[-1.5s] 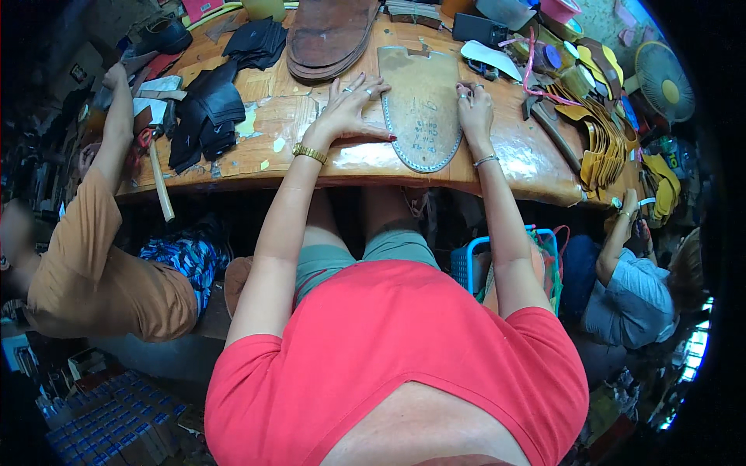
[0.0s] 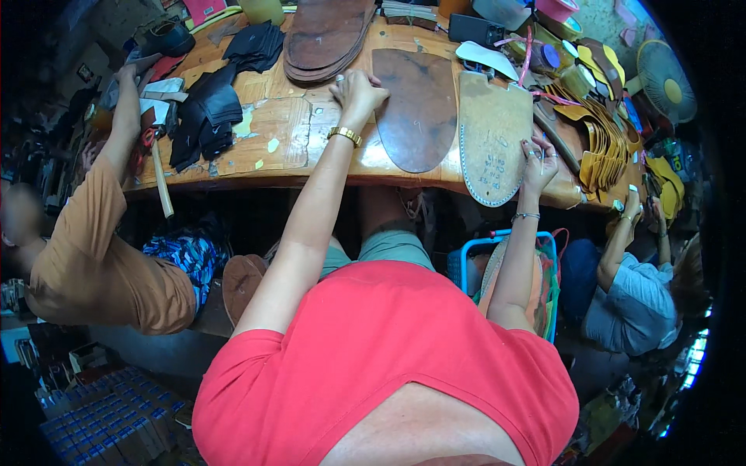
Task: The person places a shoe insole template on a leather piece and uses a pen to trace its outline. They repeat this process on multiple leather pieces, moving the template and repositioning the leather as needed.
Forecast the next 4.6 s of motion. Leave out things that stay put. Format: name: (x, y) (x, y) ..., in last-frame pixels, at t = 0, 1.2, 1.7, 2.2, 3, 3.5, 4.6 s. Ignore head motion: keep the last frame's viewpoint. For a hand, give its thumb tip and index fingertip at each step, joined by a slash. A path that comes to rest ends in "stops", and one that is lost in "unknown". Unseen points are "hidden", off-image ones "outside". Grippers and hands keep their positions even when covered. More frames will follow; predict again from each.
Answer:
tan insole template with perforated edge: (494, 137) (492, 141) (495, 139) (499, 129) (497, 116) (500, 124) (506, 155)
brown rounded leather piece: (416, 108) (335, 23) (320, 43) stops
brown rounded leather piece: (242, 285) (242, 285) (242, 285) (242, 285) (247, 312) (242, 315) (407, 136)
left hand: (387, 97)/(373, 85) (313, 5)/outside (299, 13)/(297, 3) (232, 245)/(227, 230) (278, 287)/(243, 279) (247, 298)/(246, 295) (417, 162)/(425, 115)
right hand: (523, 141)/(533, 138) (523, 145)/(530, 143) (523, 145)/(530, 142) (526, 135)/(533, 133) (525, 120)/(531, 121) (528, 130)/(534, 127) (541, 171)/(540, 160)

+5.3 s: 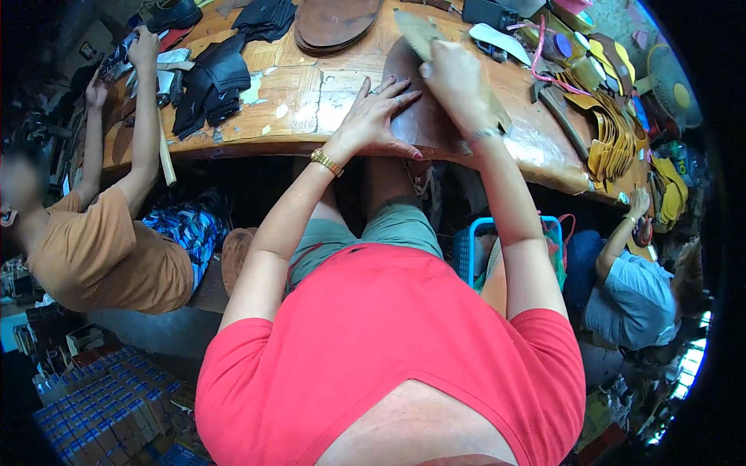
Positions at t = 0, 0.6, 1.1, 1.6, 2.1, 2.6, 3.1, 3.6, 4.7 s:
tan insole template with perforated edge: (449, 64) (437, 84) (396, 49) (322, 43) (316, 53) (320, 55) (322, 55) (322, 57) (407, 72)
brown rounded leather piece: (422, 103) (424, 138) stops
thin pen with blue tip: hidden (491, 95) (494, 90) (418, 60) (418, 64) (420, 65) (414, 44) (410, 47) (495, 74)
left hand: (415, 157)/(417, 93) (416, 132)/(407, 90) (341, 59)/(340, 44) (274, 78)/(277, 67) (268, 83)/(276, 66) (271, 83)/(277, 66) (273, 82)/(279, 66) (273, 82)/(282, 65) (365, 83)/(364, 65)
right hand: (425, 64)/(435, 57) (478, 98)/(489, 94) (494, 82)/(483, 84) (410, 59)/(408, 58) (396, 63)/(406, 67) (397, 61)/(403, 69) (399, 55)/(401, 60) (397, 57)/(401, 60) (472, 57)/(469, 52)

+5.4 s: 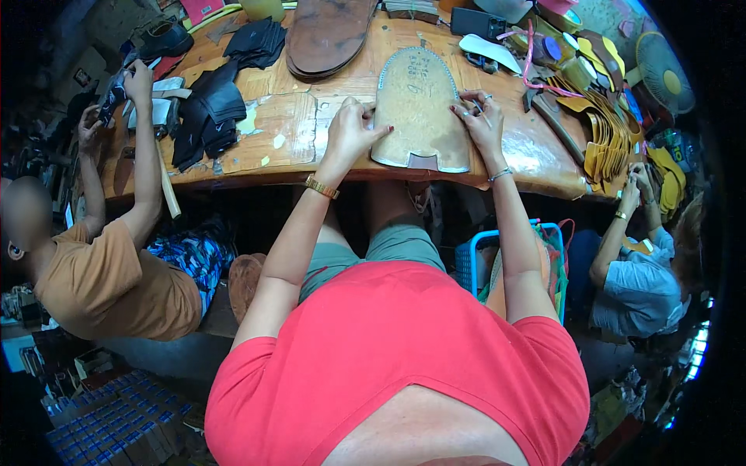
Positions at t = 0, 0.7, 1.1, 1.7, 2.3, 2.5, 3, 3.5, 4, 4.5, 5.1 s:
thin pen with blue tip: (476, 107) (475, 106) (481, 112) (473, 104) (474, 105) (478, 109) (479, 108) (469, 90) (434, 39) (433, 38) (436, 50)
left hand: (386, 129)/(374, 104) (388, 129)/(373, 106) (401, 81)/(378, 47) (397, 84)/(376, 53) (399, 82)/(386, 62) (398, 83)/(387, 64) (398, 84)/(386, 64) (400, 84)/(389, 64) (401, 84)/(390, 68) (401, 83)/(389, 62) (399, 81)/(387, 60)
right hand: (454, 108)/(464, 98) (454, 107)/(463, 98) (453, 108)/(461, 97) (450, 108)/(457, 96) (452, 107)/(458, 97) (452, 107)/(458, 97) (451, 107)/(458, 95) (451, 94)/(456, 82) (417, 47)/(422, 44) (424, 43)/(423, 39) (424, 58)/(428, 54)

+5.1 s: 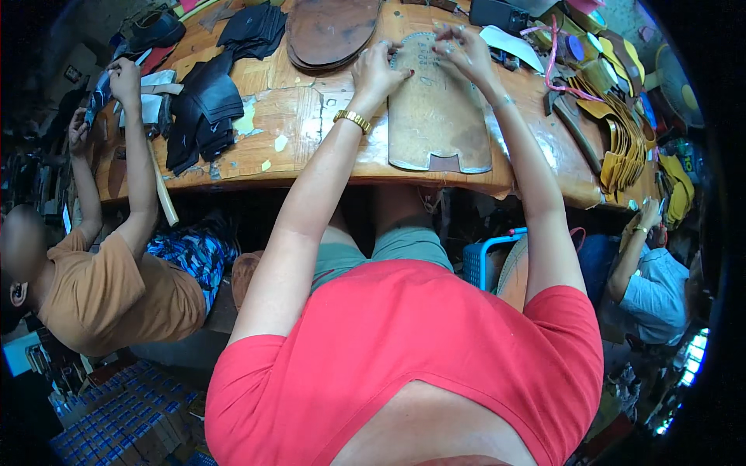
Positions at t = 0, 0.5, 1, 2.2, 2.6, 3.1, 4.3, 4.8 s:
thin pen with blue tip: (455, 41) (502, 139) (503, 143) (503, 143) (495, 131) (451, 148) (459, 144) (478, 148)
left hand: (413, 72)/(400, 49) (421, 105)/(404, 59) (418, 109)/(408, 58) (424, 112)/(439, 86) (425, 136)/(443, 90) stops
right hand: (441, 49)/(446, 44) (477, 159)/(484, 138) (478, 161)/(484, 142) (478, 157)/(482, 139) (483, 132)/(468, 120) (440, 154)/(440, 154) (449, 144)/(449, 147) (466, 149)/(471, 152)

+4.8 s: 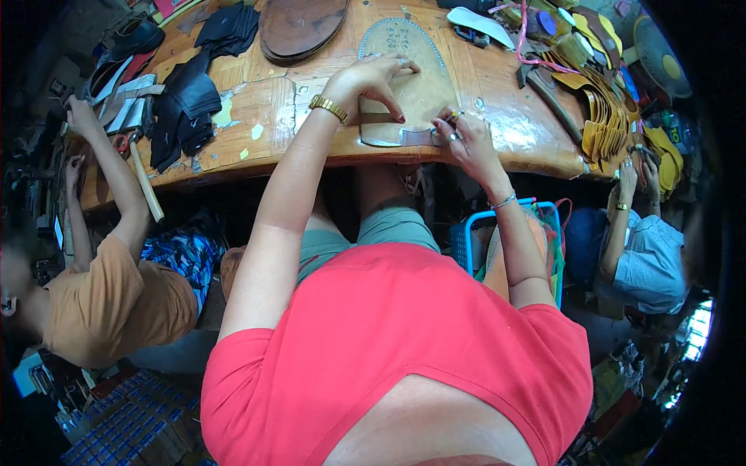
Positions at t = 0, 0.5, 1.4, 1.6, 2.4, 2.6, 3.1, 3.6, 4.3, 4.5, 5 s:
thin pen with blue tip: (449, 121) (464, 109) (457, 45) (461, 48) (450, 43) (441, 48) (444, 39) (453, 31) (447, 24) (444, 19) (437, 25)
left hand: (397, 117)/(415, 70) (407, 109)/(415, 70) (424, 100)/(422, 65) (425, 101)/(422, 67) (423, 104)/(424, 59) stops
right hand: (437, 123)/(443, 126) (456, 107)/(451, 112) (449, 48)/(445, 51) (453, 47)/(448, 51) (442, 39)/(441, 44) (439, 39)/(438, 41) (439, 34)/(439, 41) (444, 30)/(441, 34) (437, 26)/(437, 27) (433, 23)/(434, 27) (429, 18)/(430, 21)

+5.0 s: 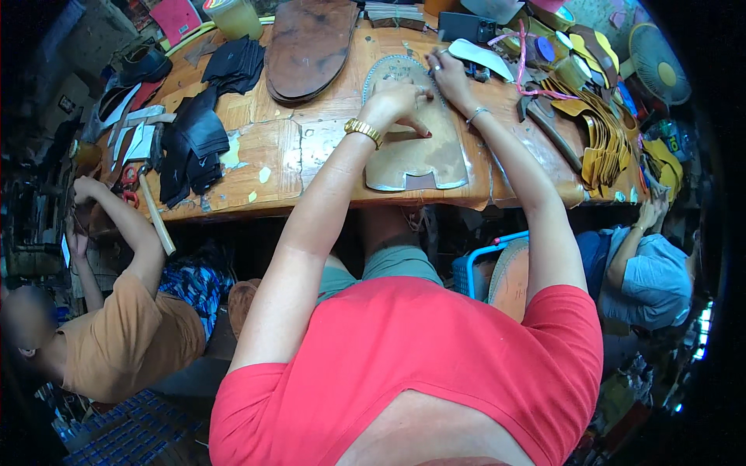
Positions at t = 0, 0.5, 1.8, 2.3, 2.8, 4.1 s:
thin pen with blue tip: (437, 61) (434, 55) (441, 35) (436, 43) (431, 42) (424, 44)
left hand: (427, 139)/(428, 98) (427, 138)/(427, 97) (427, 140)/(425, 97) (427, 136)/(421, 96) (410, 129)/(408, 94) (413, 129)/(409, 95)
right hand: (429, 53)/(431, 56) (425, 52)/(426, 53) (428, 37)/(428, 44) (425, 44)/(431, 52) (421, 45)/(426, 50) (416, 41)/(421, 47)

